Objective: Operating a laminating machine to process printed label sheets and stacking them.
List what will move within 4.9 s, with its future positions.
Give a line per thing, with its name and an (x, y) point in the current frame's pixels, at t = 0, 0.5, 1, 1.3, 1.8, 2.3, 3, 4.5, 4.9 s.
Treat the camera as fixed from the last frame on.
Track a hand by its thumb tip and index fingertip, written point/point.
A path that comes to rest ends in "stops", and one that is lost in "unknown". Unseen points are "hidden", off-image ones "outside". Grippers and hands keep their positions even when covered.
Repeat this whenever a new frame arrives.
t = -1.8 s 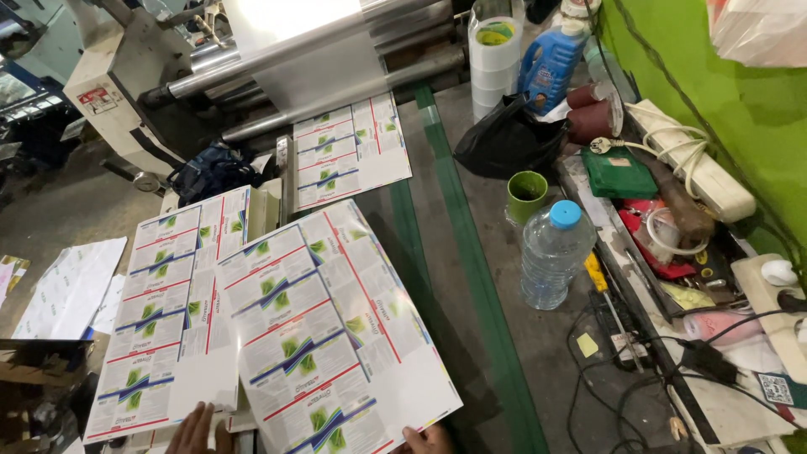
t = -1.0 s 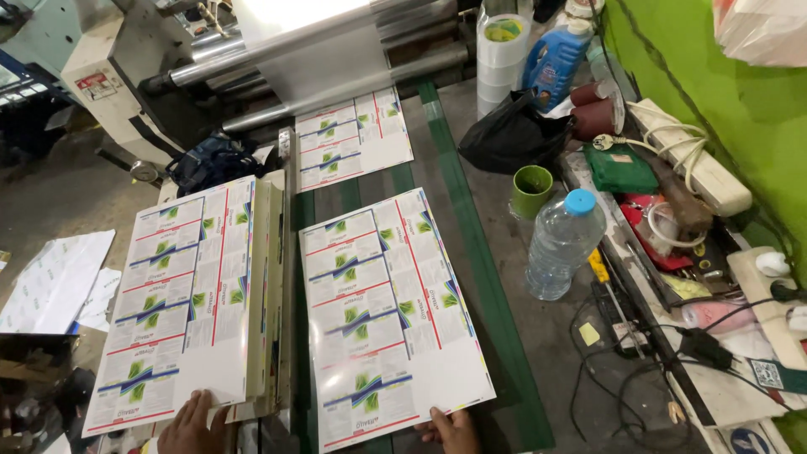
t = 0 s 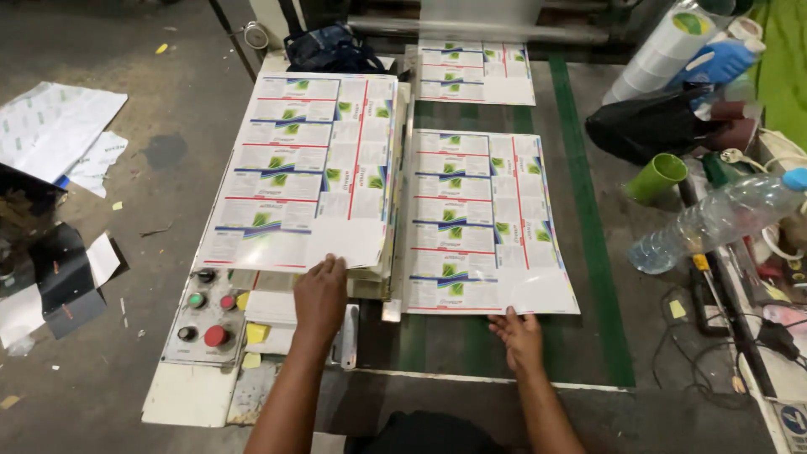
printed label sheet: (485, 219) (458, 185) (453, 165) (462, 154) (469, 122) (497, 70) (493, 58) (480, 102) (480, 102)
printed label sheet: (311, 169) (303, 167) (301, 166) (306, 167) (309, 160) (321, 175) (308, 195) (337, 172) (338, 160)
left hand: (339, 271)/(338, 260) (336, 279)/(339, 261) (336, 278)/(337, 261) (335, 278)/(338, 262) (341, 274)/(341, 257) (349, 305)/(346, 293) (343, 331)/(334, 326) (360, 265)/(364, 255) (359, 264)/(362, 254)
right hand: (510, 306)/(509, 297) (512, 273)/(511, 268) (507, 257)/(507, 251) (505, 242)/(503, 238) (506, 214)/(498, 226) (464, 99)/(455, 114) (452, 102)/(446, 117) (462, 278)/(452, 296) (463, 279)/(450, 299)

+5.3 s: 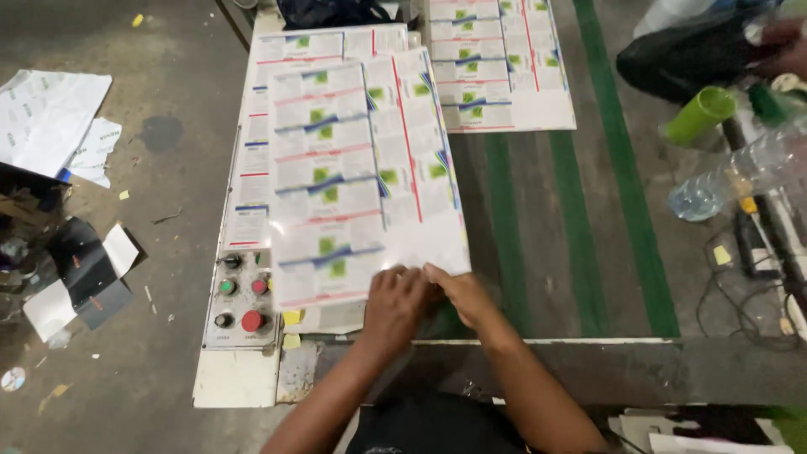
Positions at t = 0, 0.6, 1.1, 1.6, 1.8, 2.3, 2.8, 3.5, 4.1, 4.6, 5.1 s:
printed label sheet: (363, 177) (514, 236) (524, 249) (515, 225) (515, 215) (512, 202) (516, 192) stops
left hand: (423, 290)/(423, 272) (208, 324)/(197, 324) (231, 324)/(212, 326) (231, 322)/(213, 325) (231, 322)/(211, 323) (230, 324)/(208, 322) (232, 324)/(215, 331) (229, 322)/(213, 325) (222, 324)/(215, 330) stops
right hand: (437, 268)/(431, 260) (586, 339)/(593, 323) (599, 345)/(603, 333) (583, 315)/(589, 302) (580, 302)/(585, 291) (583, 290)/(580, 292) (629, 329)/(634, 326) stops

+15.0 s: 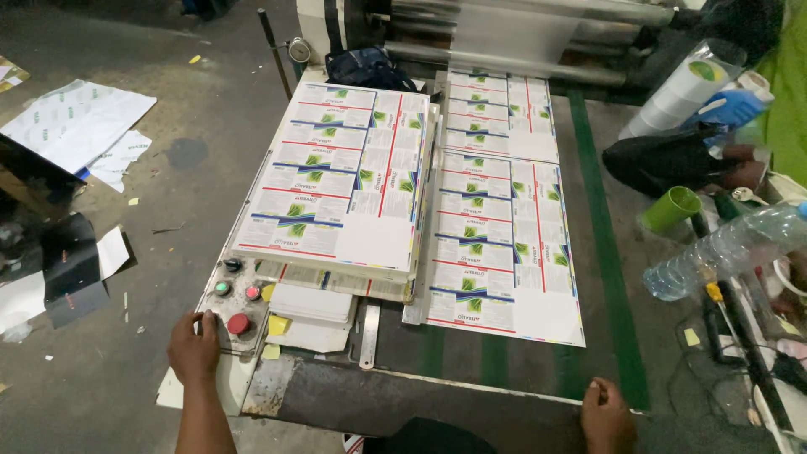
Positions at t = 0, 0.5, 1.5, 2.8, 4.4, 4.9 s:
left hand: (209, 312)/(202, 316) (202, 312)/(198, 314) (178, 311)/(174, 323) (181, 307)/(178, 321) (181, 306)/(180, 321) (150, 256)/(143, 254)
right hand: (594, 384)/(598, 386) (594, 383)/(600, 385) outside outside unknown

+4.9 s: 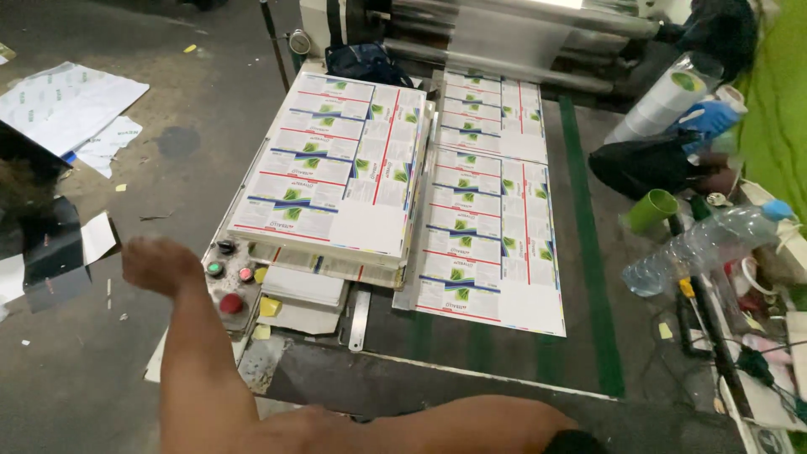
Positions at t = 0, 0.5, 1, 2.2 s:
left hand: (153, 242)/(146, 240) (388, 209)/(378, 196) (386, 214)/(375, 200) (388, 216)/(377, 202)
right hand: outside (291, 446)/(276, 436) (314, 447)/(297, 438) (318, 431)/(296, 421)

